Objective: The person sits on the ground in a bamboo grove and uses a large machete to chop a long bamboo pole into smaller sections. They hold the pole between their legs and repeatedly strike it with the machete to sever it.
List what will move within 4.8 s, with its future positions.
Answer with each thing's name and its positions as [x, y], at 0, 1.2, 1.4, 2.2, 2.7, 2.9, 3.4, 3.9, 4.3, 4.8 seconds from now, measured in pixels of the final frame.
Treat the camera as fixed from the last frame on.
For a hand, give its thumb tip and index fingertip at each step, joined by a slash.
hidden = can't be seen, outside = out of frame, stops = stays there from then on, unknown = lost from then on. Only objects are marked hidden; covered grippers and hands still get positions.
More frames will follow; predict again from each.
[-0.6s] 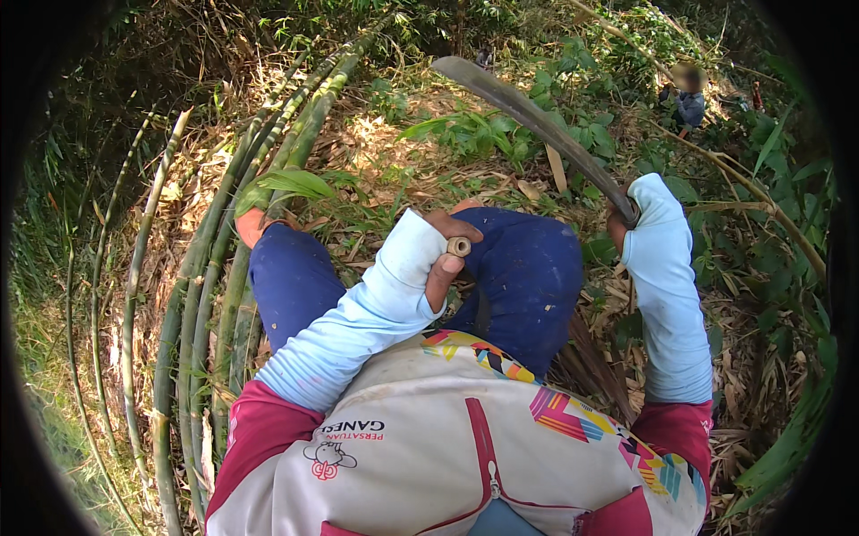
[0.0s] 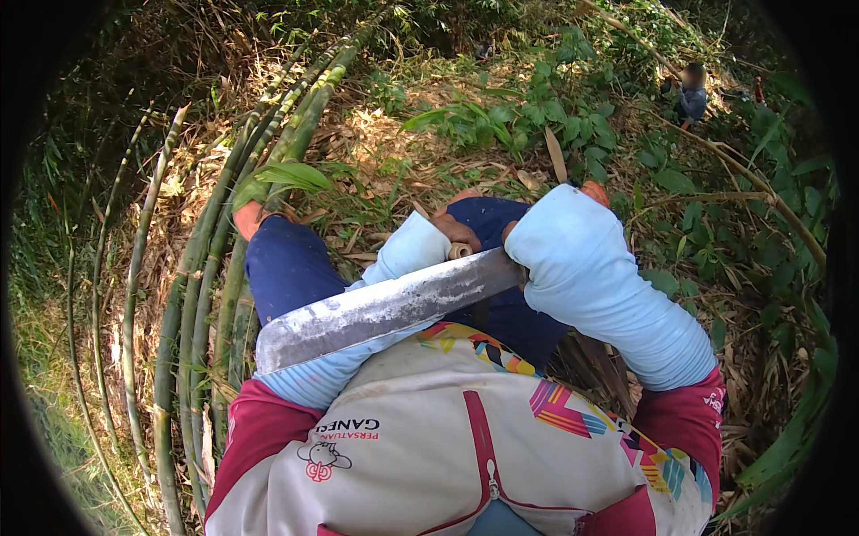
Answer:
large steel machete: [409, 300] [380, 273] [376, 312] [362, 323] [456, 119] [516, 106] [382, 327] [461, 153] [385, 309] [378, 318]
thin hollow bamboo stick: [460, 251] [421, 245] [412, 244] [413, 256] [445, 336] [423, 276] [433, 265] [429, 271] [428, 247] [435, 256]
left hand: [453, 262]/[455, 257] [423, 250]/[427, 234] [431, 272]/[427, 245] [437, 271]/[432, 265] [450, 334]/[430, 322] [436, 291]/[420, 285] [459, 271]/[450, 266] [439, 285]/[444, 269] [445, 264]/[447, 256] [446, 276]/[452, 263]
right hand: [527, 270]/[524, 250] [519, 249]/[514, 222] [499, 268]/[498, 246] [490, 268]/[486, 259] [553, 156]/[552, 145] [589, 177]/[591, 165] [505, 273]/[499, 257] [554, 208]/[555, 179] [514, 253]/[507, 238] [501, 261]/[501, 248]

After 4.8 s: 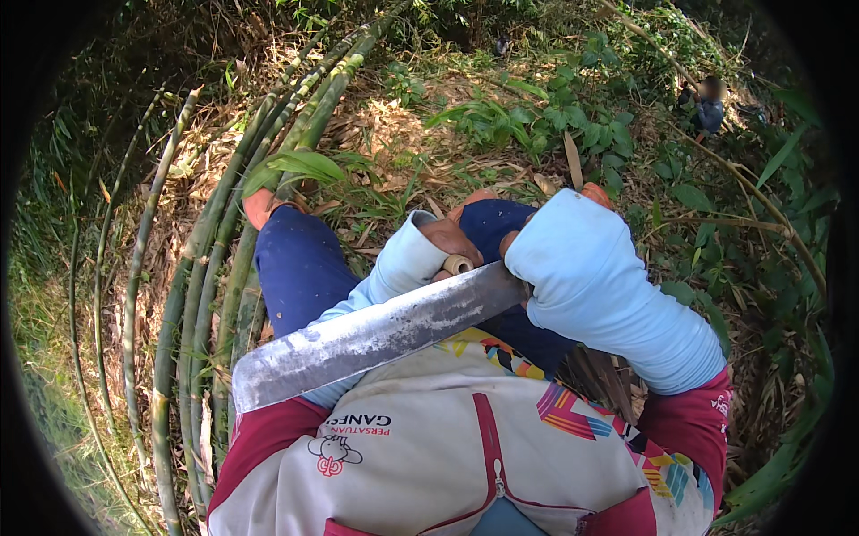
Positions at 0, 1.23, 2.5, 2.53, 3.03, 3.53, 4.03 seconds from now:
large steel machete: [400, 328] [398, 320] [413, 326] [416, 321] [451, 244] [595, 87] [463, 132]
thin hollow bamboo stick: [459, 265] [460, 259] [456, 267] [456, 265] [456, 209] [417, 254] [404, 224]
left hand: [470, 286]/[476, 273] [491, 269]/[505, 202] [513, 228]/[516, 186] [509, 232]/[513, 191] [455, 243]/[465, 215] [428, 281]/[427, 261] [411, 244]/[419, 224]
right hand: [530, 278]/[530, 265] [530, 276]/[532, 260] [544, 274]/[530, 254] [548, 272]/[535, 254] [571, 226]/[567, 201] [637, 160]/[640, 153] [557, 206]/[562, 193]

